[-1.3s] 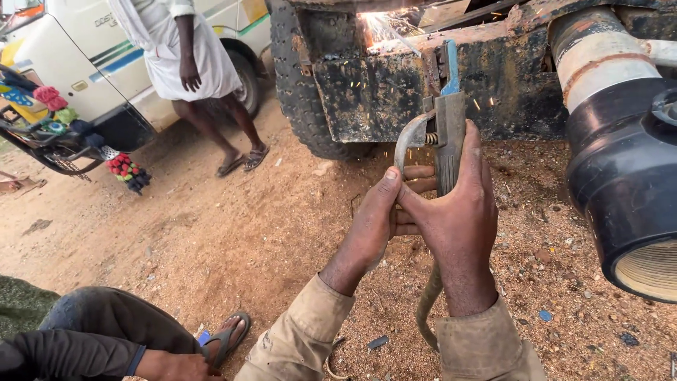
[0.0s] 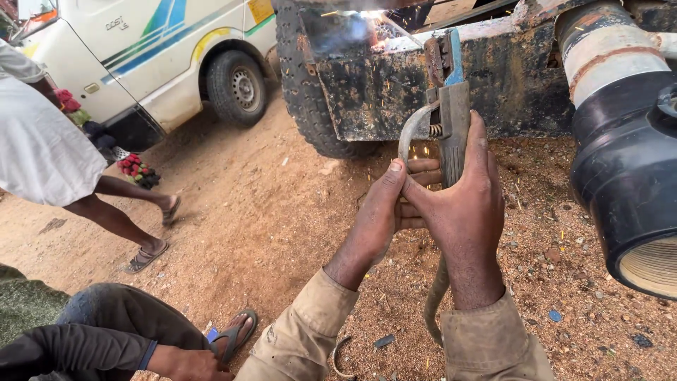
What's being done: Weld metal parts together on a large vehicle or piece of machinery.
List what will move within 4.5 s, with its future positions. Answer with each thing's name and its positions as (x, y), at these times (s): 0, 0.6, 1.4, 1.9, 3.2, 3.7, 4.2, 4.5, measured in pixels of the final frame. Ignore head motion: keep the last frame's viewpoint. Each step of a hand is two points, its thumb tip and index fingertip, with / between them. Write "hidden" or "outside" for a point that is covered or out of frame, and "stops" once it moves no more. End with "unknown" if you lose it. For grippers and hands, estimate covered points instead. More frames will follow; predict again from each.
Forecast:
welding electrode holder with rod: (450, 111) (451, 111) (449, 110) (454, 107) (474, 125) (469, 149) (413, 187) (352, 151)
right hand: (395, 171)/(479, 111) (396, 168)/(477, 112) (395, 167)/(477, 110) (399, 167)/(479, 105) (417, 172)/(487, 124) (410, 201)/(482, 147) (367, 259)/(444, 177) (336, 228)/(376, 137)

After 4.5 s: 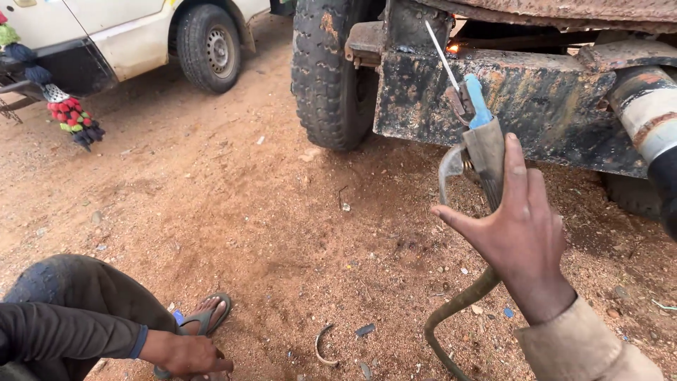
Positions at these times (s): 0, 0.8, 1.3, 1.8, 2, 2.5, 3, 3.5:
welding electrode holder with rod: (484, 145) (476, 120) (472, 115) (466, 116) (460, 111) (468, 118) (464, 121) (451, 119)
right hand: (438, 218)/(521, 137) (433, 196)/(507, 105) (430, 192)/(503, 98) (426, 190)/(497, 99) (424, 184)/(491, 94) (425, 187)/(497, 102) (422, 188)/(493, 105) (414, 187)/(479, 104)

